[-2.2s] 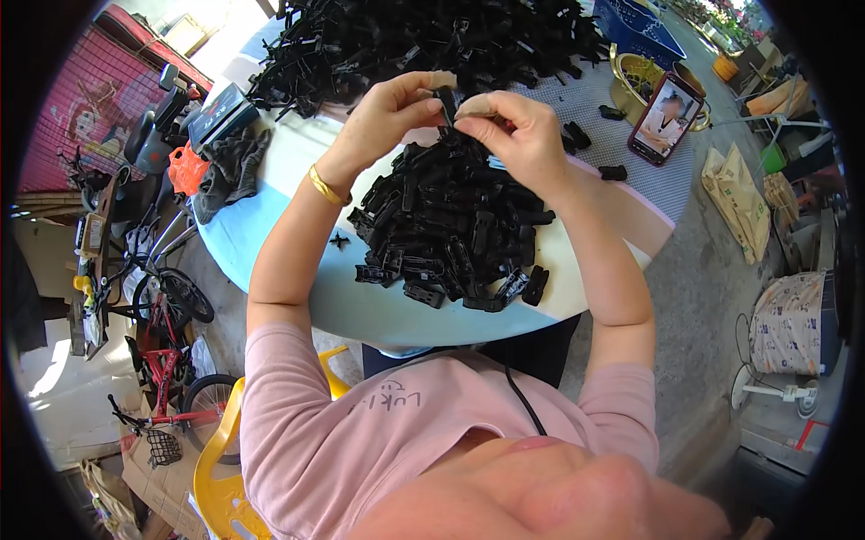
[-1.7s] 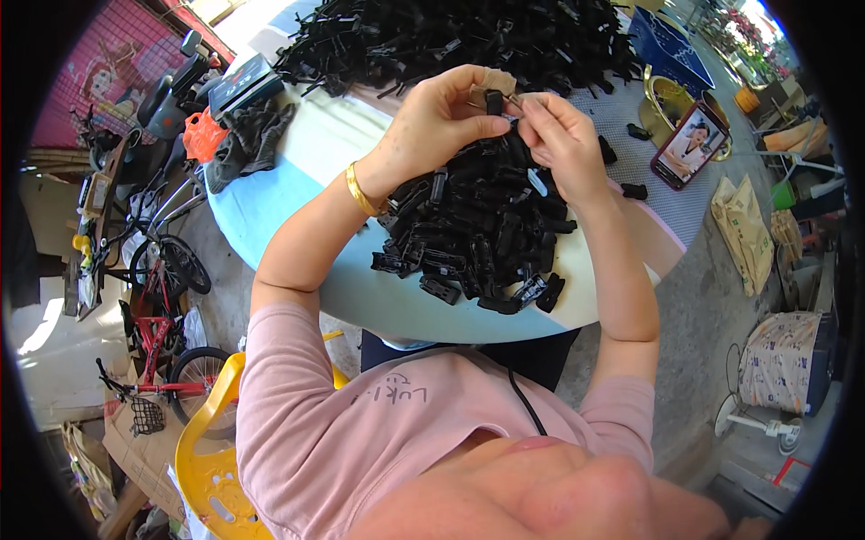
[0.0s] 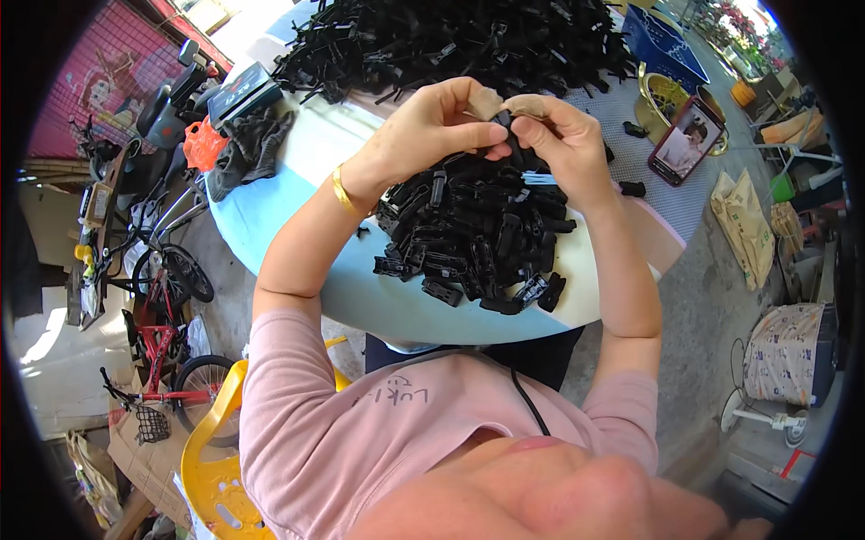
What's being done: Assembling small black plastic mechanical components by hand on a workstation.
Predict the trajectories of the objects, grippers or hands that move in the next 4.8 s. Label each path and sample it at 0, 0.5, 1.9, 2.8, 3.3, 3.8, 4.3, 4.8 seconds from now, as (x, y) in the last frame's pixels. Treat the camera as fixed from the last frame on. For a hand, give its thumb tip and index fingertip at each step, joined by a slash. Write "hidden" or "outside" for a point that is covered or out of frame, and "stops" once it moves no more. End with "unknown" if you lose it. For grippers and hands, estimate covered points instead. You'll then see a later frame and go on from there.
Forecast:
small trimming knife with light blue handle: (532, 155) (524, 156) (510, 101) (512, 126) (524, 127) (525, 124) (525, 160) (521, 147)
small black plastic part: (508, 135) (499, 111) hidden hidden hidden hidden hidden hidden
small black plastic part: hidden hidden hidden (441, 105) (484, 109) (496, 110) (481, 109) (481, 114)
left hand: (504, 139)/(499, 125) (491, 127)/(491, 94) (482, 141)/(493, 92) (441, 111)/(444, 99) (472, 84)/(485, 87) (499, 140)/(511, 84) (493, 129)/(494, 101) (500, 127)/(492, 103)
right hand: (508, 132)/(498, 113) (511, 119)/(507, 122) (511, 102)/(499, 88) (502, 130)/(503, 112) (506, 125)/(504, 120) (501, 123)/(500, 123) stops

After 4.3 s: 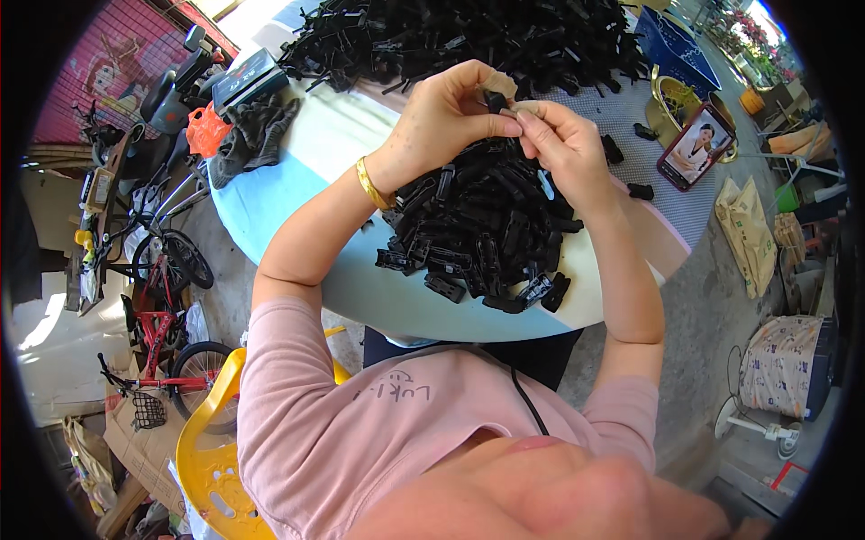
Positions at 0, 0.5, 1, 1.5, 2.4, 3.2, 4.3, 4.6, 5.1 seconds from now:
small trimming knife with light blue handle: (538, 158) (534, 145) (542, 133) (550, 131) (541, 161) (569, 98) (532, 136) (538, 127) (540, 151)
small black plastic part: (496, 104) (496, 109) (506, 132) (507, 145) (513, 103) hidden hidden hidden hidden
small black plastic part: hidden hidden hidden hidden hidden hidden (494, 142) (505, 130) (507, 99)
left hand: (507, 125)/(509, 96) (515, 123)/(508, 98) (511, 164)/(530, 88) (446, 171)/(515, 125) (518, 123)/(515, 90) (509, 145)/(514, 110) (480, 108)/(515, 108) (499, 124)/(525, 106) (511, 120)/(503, 78)
right hand: (523, 117)/(507, 117) (521, 116)/(510, 122) (512, 130)/(510, 118) (537, 141)/(523, 129) (533, 117)/(526, 118) (562, 102)/(563, 89) (518, 140)/(505, 118) (521, 129)/(525, 88) (528, 109)/(516, 113)

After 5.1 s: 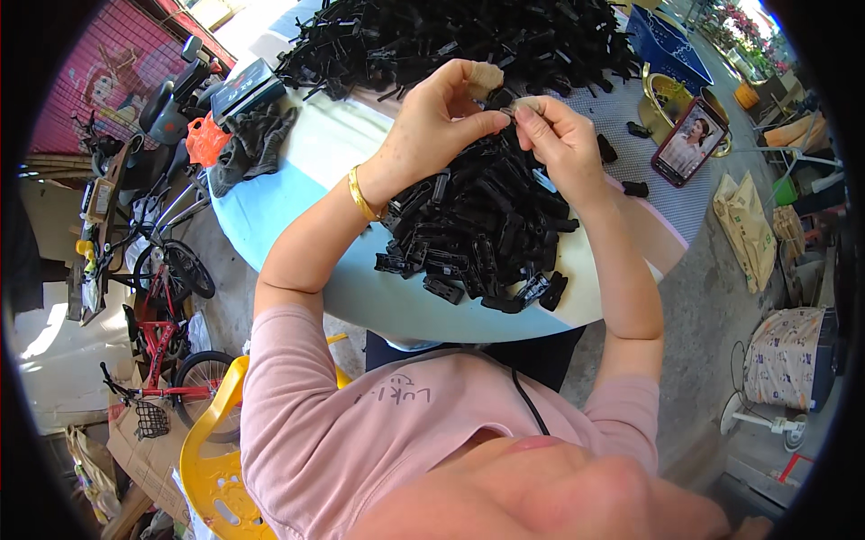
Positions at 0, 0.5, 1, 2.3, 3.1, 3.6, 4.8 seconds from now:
small trimming knife with light blue handle: (532, 153) (526, 143) (533, 174) (531, 167) (567, 142) (543, 110) (522, 135)
left hand: (503, 123)/(495, 82) (509, 127)/(500, 90) (506, 127)/(499, 106) (502, 124)/(503, 87) (490, 155)/(505, 119) (484, 99)/(487, 91) (499, 116)/(499, 85)
right hand: (520, 111)/(509, 116) (522, 113)/(511, 118) (516, 121)/(506, 133) (517, 118)/(502, 116) (553, 89)/(549, 83) (542, 116)/(540, 99) (520, 114)/(509, 110)

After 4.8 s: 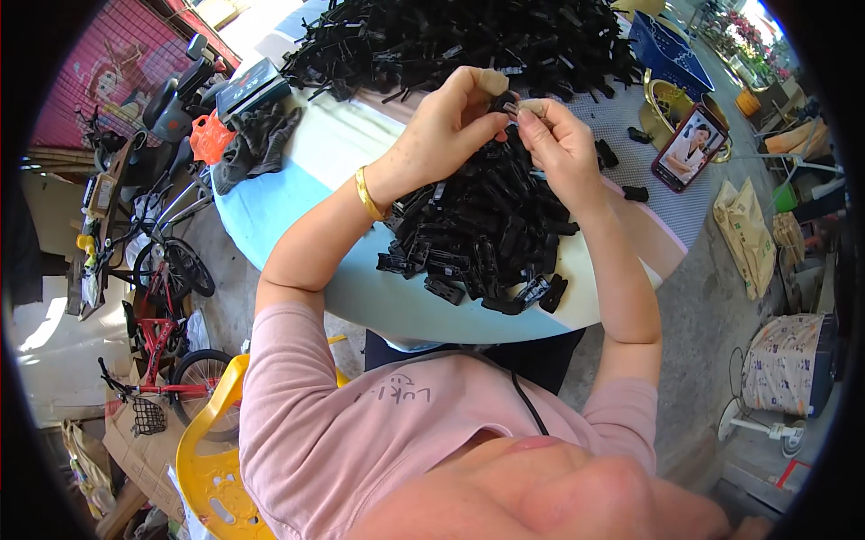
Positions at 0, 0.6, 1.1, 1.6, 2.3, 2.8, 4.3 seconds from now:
small trimming knife with light blue handle: (524, 138) (536, 162) (539, 177) (550, 143) (539, 171) (538, 176) (527, 116)
left hand: (502, 119)/(503, 88) (503, 124)/(502, 97) (509, 127)/(505, 103) (488, 96)/(510, 90) (510, 128)/(507, 92) (507, 135)/(505, 109) (507, 90)/(507, 56)
right hand: (523, 117)/(512, 113) (520, 122)/(509, 126) (516, 126)/(505, 128) (525, 130)/(533, 119) (523, 121)/(508, 123) (516, 126)/(503, 131) (515, 119)/(521, 107)

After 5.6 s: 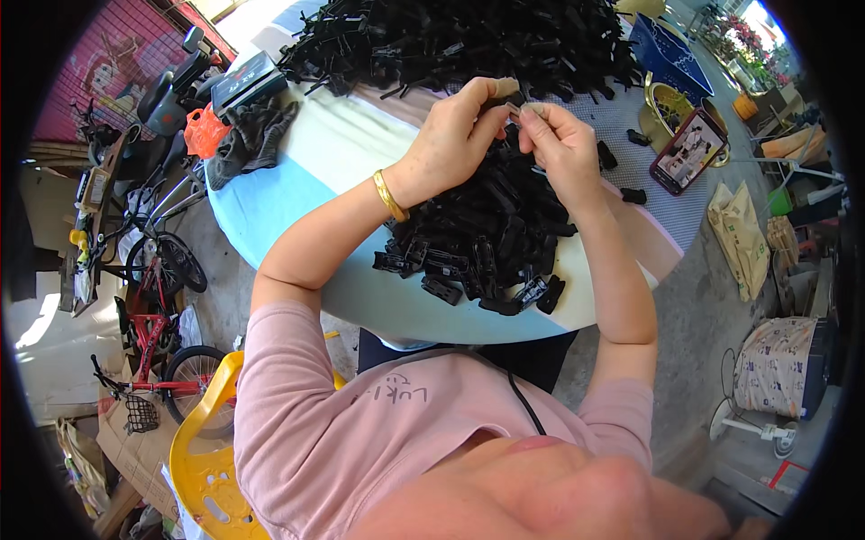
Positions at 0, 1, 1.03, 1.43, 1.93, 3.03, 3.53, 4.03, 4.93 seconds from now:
small trimming knife with light blue handle: (530, 146) (550, 118) (553, 126) (556, 146) (544, 175) (547, 110) (516, 140) (544, 147) (540, 172)
small black plastic part: (511, 103) (479, 80) (475, 78) (515, 127) (503, 106) hidden hidden hidden hidden
small black plastic part: hidden hidden hidden hidden hidden hidden (493, 95) (517, 108) (510, 112)
left hand: (507, 117)/(508, 91) (476, 74)/(492, 53) (461, 59)/(486, 45) (513, 116)/(529, 93) (511, 122)/(516, 89) (475, 109)/(501, 89) (497, 105)/(501, 73) (520, 123)/(520, 87) (513, 122)/(509, 101)
right hand: (525, 113)/(514, 118) (523, 123)/(529, 110) (523, 125)/(535, 107) (530, 120)/(535, 115) (526, 120)/(512, 120) (545, 100)/(546, 97) (503, 137)/(509, 126) (535, 110)/(531, 111) (523, 119)/(512, 127)

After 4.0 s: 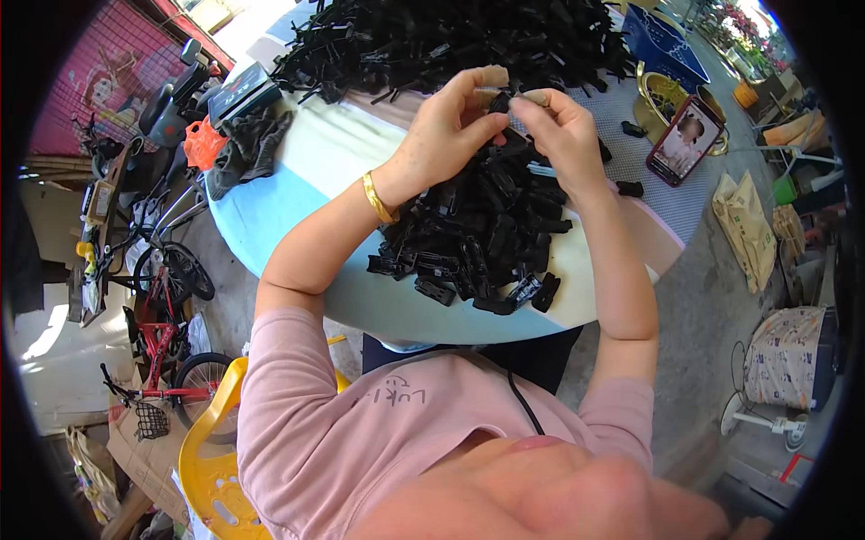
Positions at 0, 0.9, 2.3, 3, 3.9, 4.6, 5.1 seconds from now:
small trimming knife with light blue handle: (530, 143) (527, 168) (529, 164) (543, 141) (528, 146) (527, 158) (540, 109)
small black plastic part: hidden hidden hidden (457, 88) (502, 109) (496, 104) (464, 72)
left hand: (504, 120)/(503, 84) (496, 119)/(491, 98) (501, 121)/(507, 83) (464, 103)/(467, 73) (506, 134)/(509, 80) (503, 119)/(500, 96) (455, 61)/(467, 35)
right hand: (519, 105)/(515, 107) (506, 116)/(496, 125) (512, 118)/(498, 118) (531, 97)/(519, 96) (522, 103)/(524, 98) (516, 112)/(509, 120) (516, 114)/(526, 107)

